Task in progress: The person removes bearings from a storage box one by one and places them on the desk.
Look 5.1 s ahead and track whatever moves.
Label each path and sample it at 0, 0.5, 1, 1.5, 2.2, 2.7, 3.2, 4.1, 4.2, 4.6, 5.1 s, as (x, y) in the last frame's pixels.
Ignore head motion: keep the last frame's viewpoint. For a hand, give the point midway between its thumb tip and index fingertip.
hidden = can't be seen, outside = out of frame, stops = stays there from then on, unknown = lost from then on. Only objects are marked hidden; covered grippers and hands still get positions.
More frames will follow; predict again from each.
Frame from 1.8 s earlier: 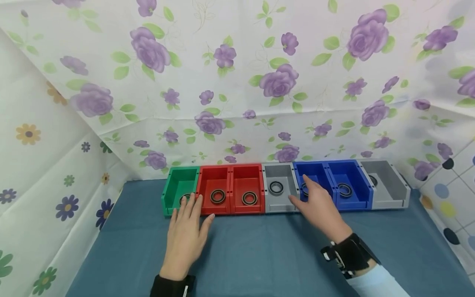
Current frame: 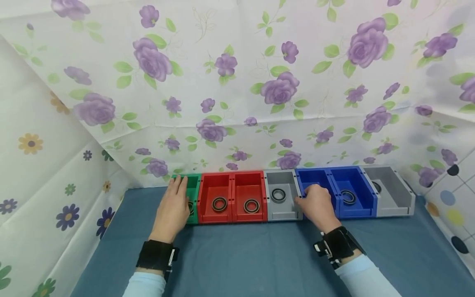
black and silver ball bearing: (188, 208) (188, 208) (188, 208) (188, 204) (187, 202) (181, 192) (186, 198) (193, 214) (194, 216) (192, 226) (190, 234)
left hand: (186, 187) (191, 193) (190, 196) (189, 201) (187, 205) (187, 185) (192, 191) (200, 208) (200, 209) (197, 219) (194, 228)

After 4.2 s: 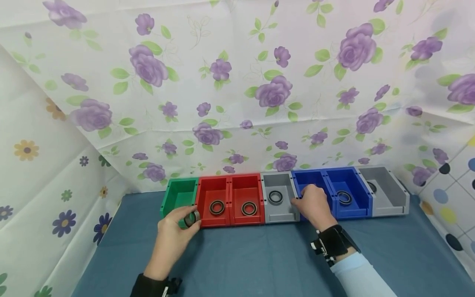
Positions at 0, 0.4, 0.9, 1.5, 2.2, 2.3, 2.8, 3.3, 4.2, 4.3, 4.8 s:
black and silver ball bearing: (191, 219) (189, 229) (187, 237) (189, 239) stops
left hand: (198, 212) (195, 222) (192, 232) (192, 235) (191, 238) (191, 237) (192, 207) (203, 191) (214, 190) (215, 191) (218, 194)

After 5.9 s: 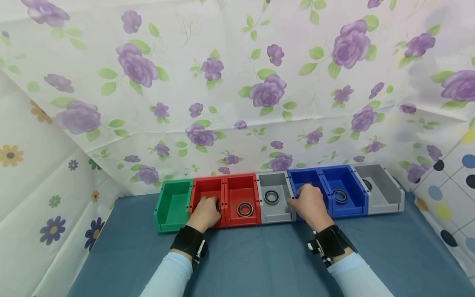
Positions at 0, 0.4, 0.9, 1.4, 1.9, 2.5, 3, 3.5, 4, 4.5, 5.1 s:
black and silver ball bearing: (215, 206) (216, 206) (215, 206) (211, 203) (206, 194) (196, 190) (196, 200) (199, 217) (204, 235) (206, 240) (207, 242)
left hand: (217, 204) (216, 206) (216, 208) (213, 200) (209, 188) (201, 185) (201, 195) (204, 213) (209, 231) (211, 236) (210, 239)

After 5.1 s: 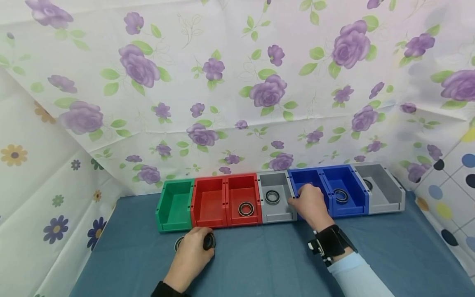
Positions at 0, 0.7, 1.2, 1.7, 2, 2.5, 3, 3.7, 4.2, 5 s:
left hand: (212, 238) (210, 239) (211, 238) (210, 221) (209, 206) (219, 190) (232, 184) (245, 189) (248, 194) (249, 200)

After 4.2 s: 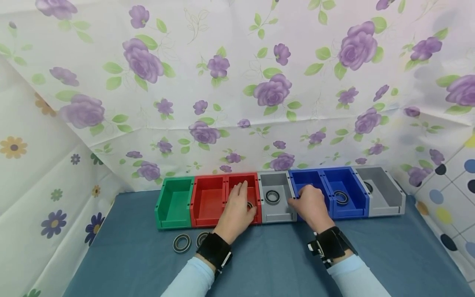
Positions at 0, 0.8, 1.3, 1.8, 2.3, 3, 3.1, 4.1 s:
black and silver ball bearing: (246, 208) (249, 207) (249, 206) (249, 205) (249, 204) (242, 199) (240, 197) (228, 206)
left hand: (249, 193) (249, 200) (250, 208) (249, 205) (250, 205) (245, 193) (243, 192) (229, 202)

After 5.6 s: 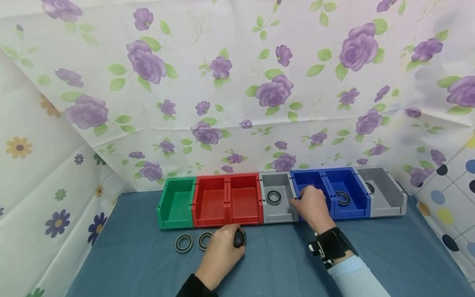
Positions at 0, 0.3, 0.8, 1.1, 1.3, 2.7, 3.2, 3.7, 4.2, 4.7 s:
left hand: (240, 234) (240, 236) (240, 238) (241, 238) (242, 232) (225, 192) (230, 197) stops
right hand: (292, 201) (292, 201) (292, 201) (292, 201) (292, 201) (292, 201) (292, 201) (292, 201) (275, 188) (264, 194)

